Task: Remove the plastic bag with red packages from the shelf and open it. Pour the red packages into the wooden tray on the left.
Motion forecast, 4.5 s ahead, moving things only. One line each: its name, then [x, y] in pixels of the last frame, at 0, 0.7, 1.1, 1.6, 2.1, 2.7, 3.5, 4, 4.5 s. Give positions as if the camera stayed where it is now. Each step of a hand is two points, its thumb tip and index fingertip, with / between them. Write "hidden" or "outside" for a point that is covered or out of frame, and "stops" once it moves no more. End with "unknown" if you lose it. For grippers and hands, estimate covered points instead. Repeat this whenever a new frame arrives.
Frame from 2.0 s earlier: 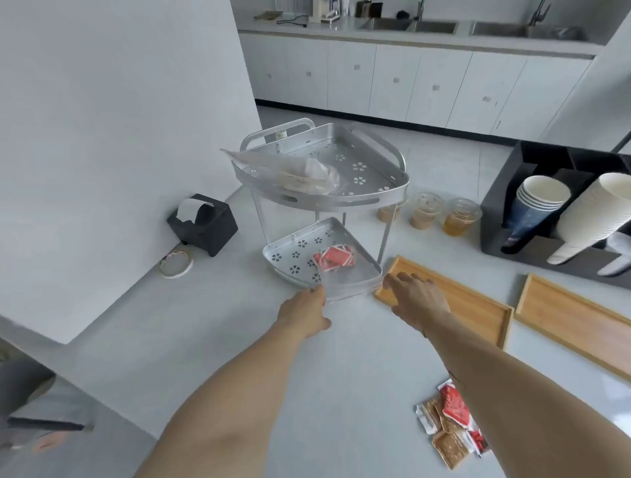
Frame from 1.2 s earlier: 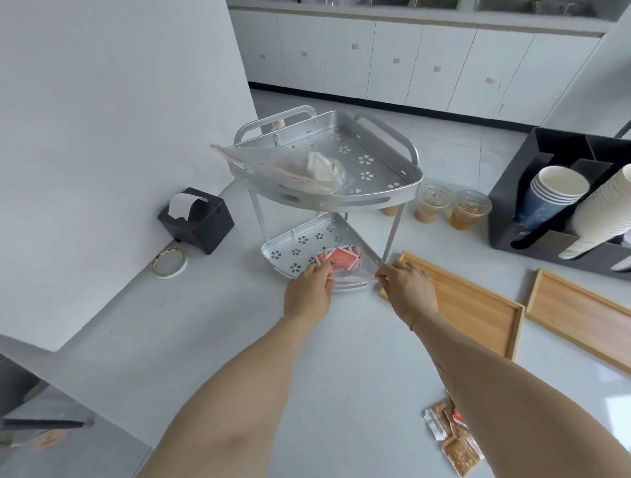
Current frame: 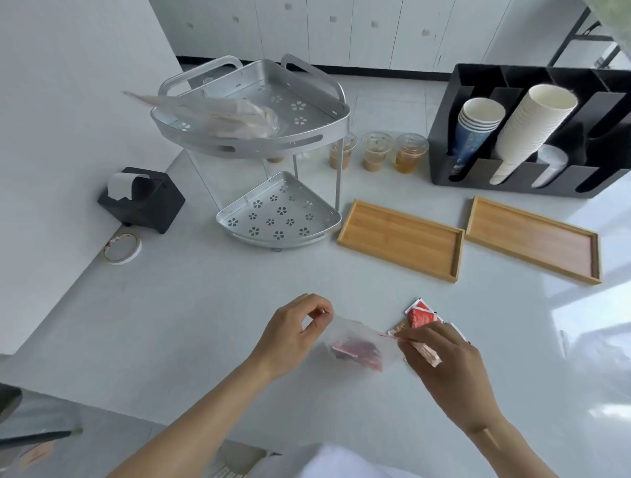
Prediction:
clear zip bag for red packets: [361, 345] [373, 321] [371, 338] [374, 343] [375, 348] [373, 329] [371, 326] [397, 287] [398, 243]
bunch of red packets: [357, 354] hidden hidden hidden hidden [368, 321] [371, 338] [378, 313] [356, 259]
left hand: [328, 315]/[331, 320] [371, 312]/[372, 325] [367, 328]/[366, 335] [375, 335]/[372, 341] [374, 334]/[367, 345] [337, 309]/[327, 322] [332, 312]/[336, 321] [352, 299]/[351, 301] [342, 240]/[343, 242]
right hand: [403, 348]/[398, 341] [392, 330]/[390, 340] [374, 333]/[376, 333] [380, 335]/[378, 344] [388, 341]/[397, 355] [432, 327]/[451, 334] [379, 302]/[374, 306] [425, 282]/[417, 275] [437, 248]/[438, 247]

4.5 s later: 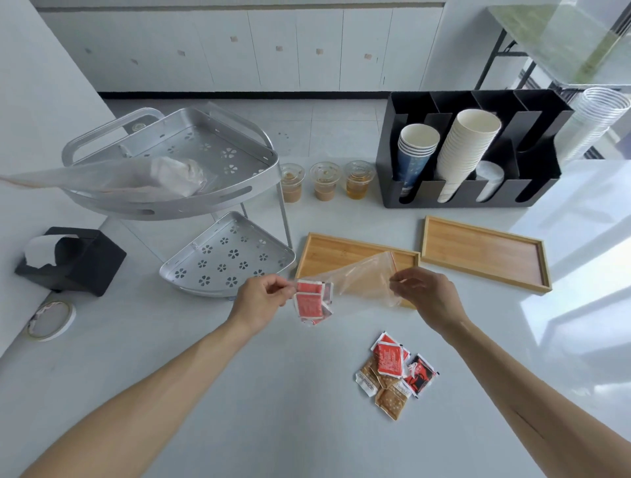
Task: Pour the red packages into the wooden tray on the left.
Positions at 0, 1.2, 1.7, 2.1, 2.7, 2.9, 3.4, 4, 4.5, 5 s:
clear zip bag for red packets: [348, 286] [354, 243] [352, 232] [350, 222] [352, 213] [354, 205] [329, 254] [214, 408] [192, 458] [199, 446]
bunch of red packets: [314, 301] [338, 249] [358, 256] [360, 267] [355, 266] stops
left hand: [293, 287]/[294, 289] [335, 198]/[342, 199] [333, 186]/[342, 188] [327, 170]/[340, 173] [321, 160]/[337, 163] [319, 152]/[334, 153] [289, 219]/[290, 222] [143, 381]/[144, 382] [130, 454]/[135, 416] [143, 432]/[141, 397]
right hand: [390, 284]/[391, 282] [370, 272]/[370, 273] [367, 264]/[365, 267] [366, 255]/[364, 260] [372, 247]/[369, 252] [375, 241]/[372, 246] [370, 270]/[364, 273] [257, 398]/[266, 374] [251, 427]/[252, 399] [251, 422]/[267, 400]

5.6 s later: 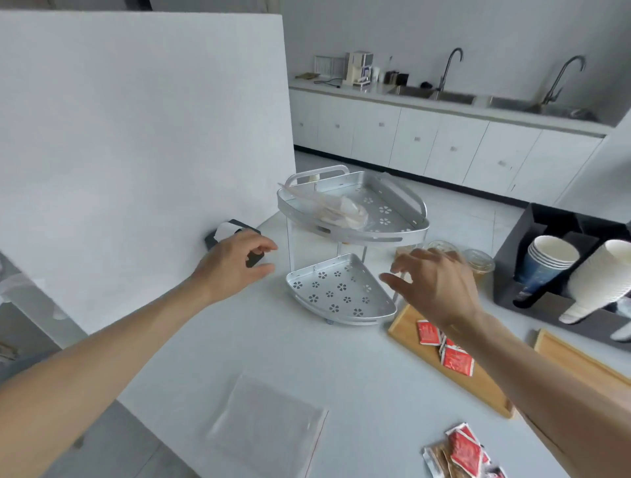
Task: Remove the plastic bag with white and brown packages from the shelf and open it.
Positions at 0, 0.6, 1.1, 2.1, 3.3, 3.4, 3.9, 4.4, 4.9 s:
clear zip bag for white and brown packets: [327, 205] [325, 206] [412, 184] outside outside outside outside outside outside
bunch of white and brown packets: [346, 213] [340, 216] [405, 217] outside outside outside outside outside outside
left hand: [271, 262]/[274, 245] [295, 183]/[299, 186] [382, 125]/[384, 122] outside outside outside outside outside outside
right hand: [383, 272]/[396, 269] [364, 201]/[366, 210] [479, 128]/[469, 134] outside outside outside outside outside outside

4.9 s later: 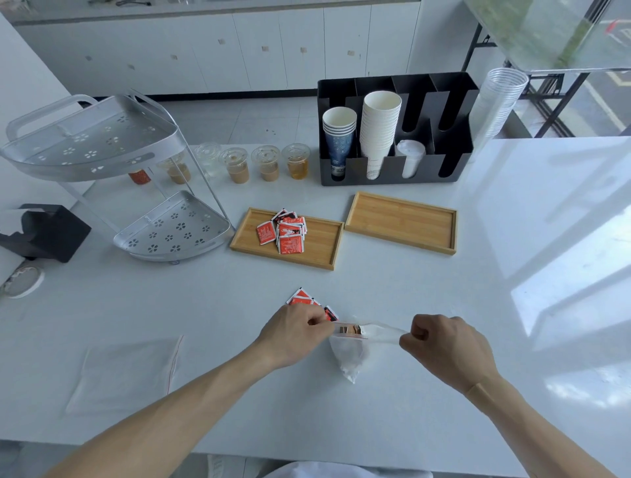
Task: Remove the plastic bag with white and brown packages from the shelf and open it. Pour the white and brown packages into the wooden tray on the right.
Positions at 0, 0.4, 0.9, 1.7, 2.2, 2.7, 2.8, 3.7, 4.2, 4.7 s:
clear zip bag for white and brown packets: [355, 347] [364, 353] [363, 324] [396, 218] [387, 192] [393, 184] [393, 181] [393, 168] [404, 155] [407, 156]
bunch of white and brown packets: [350, 353] [362, 360] [364, 338] [374, 257] [354, 207] [361, 193] [360, 190] [390, 209] stops
left hand: [328, 323]/[310, 336] [353, 321]/[348, 339] [324, 311]/[328, 311] [347, 236]/[349, 239] [350, 172]/[350, 179] [368, 151]/[368, 157] [372, 148]/[370, 153] [392, 132]/[387, 138] [412, 119]/[404, 127] [440, 126]/[430, 131]
right hand: [413, 336]/[430, 346] [353, 298]/[378, 326] [380, 290]/[378, 295] [437, 210]/[435, 216] [421, 212]/[419, 217] [412, 221]/[410, 224] [410, 219]/[408, 222] [406, 212]/[407, 214] [399, 205]/[399, 207] [399, 206]/[397, 208]

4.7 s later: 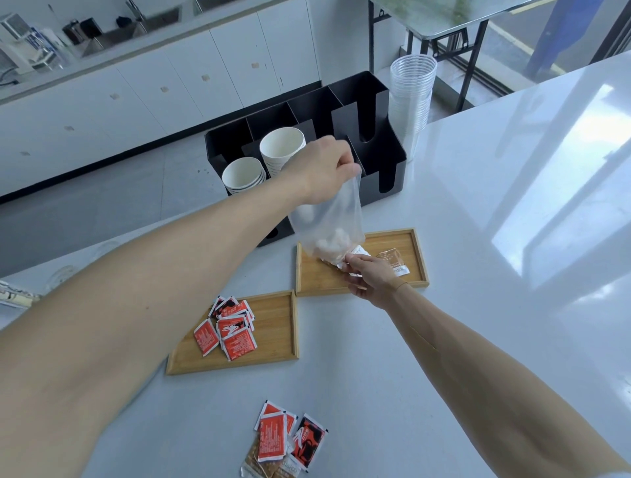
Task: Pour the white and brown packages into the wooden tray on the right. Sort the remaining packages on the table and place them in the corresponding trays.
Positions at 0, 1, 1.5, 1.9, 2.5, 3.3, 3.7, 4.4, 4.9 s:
clear zip bag for white and brown packets: [328, 217] [311, 248] [188, 421] outside outside stops
left hand: [354, 167]/[345, 176] [247, 208]/[251, 215] [103, 424]/[108, 424] outside outside outside outside [269, 442]/[265, 406] [278, 444]/[268, 411]
right hand: [345, 257]/[344, 261] [369, 252]/[369, 255] [226, 399]/[239, 382] [122, 477]/[127, 453] [124, 475]/[115, 464] [146, 462]/[157, 445] [264, 439]/[271, 429] [315, 446]/[304, 410] [310, 446]/[311, 411]

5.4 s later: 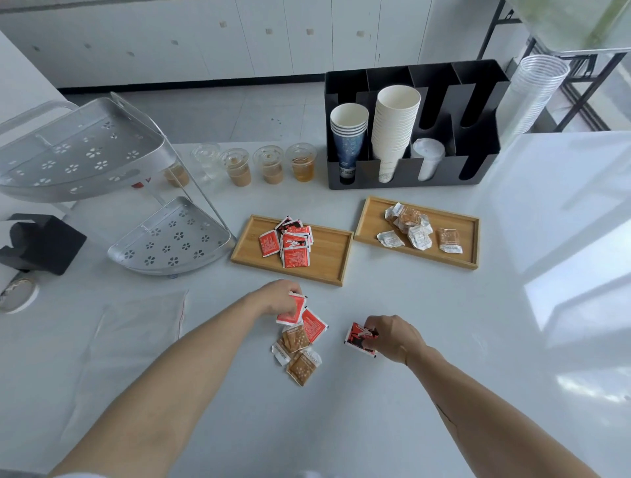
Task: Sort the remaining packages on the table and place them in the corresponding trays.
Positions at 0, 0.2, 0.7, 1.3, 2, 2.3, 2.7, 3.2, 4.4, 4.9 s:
red sachets with white edges: [295, 309] [312, 318] [315, 332] [306, 312] [304, 254] [305, 254] [302, 255] stops
red and black sachet: [361, 339] [362, 340] [362, 341] [362, 330] [331, 262] stops
brown and white sachet: [302, 368] [302, 368] [302, 368] [302, 368] [302, 368] [302, 368] [302, 368] [302, 368] [342, 367] [352, 383]
left hand: [292, 313]/[302, 304] [304, 321]/[323, 311] [302, 330]/[314, 314] [298, 310]/[307, 303] [295, 256]/[305, 245] [302, 255]/[306, 238] [300, 258]/[297, 236] [287, 332]/[297, 314] [288, 354]/[283, 330] [290, 358]/[288, 341]
right hand: [367, 340]/[366, 330] [367, 340]/[366, 330] [368, 339]/[367, 330] [369, 326]/[363, 319] [339, 253]/[333, 250] [332, 251]/[331, 246] [331, 256]/[333, 244] [318, 333]/[320, 316] [350, 364]/[349, 357] [360, 381]/[359, 373]

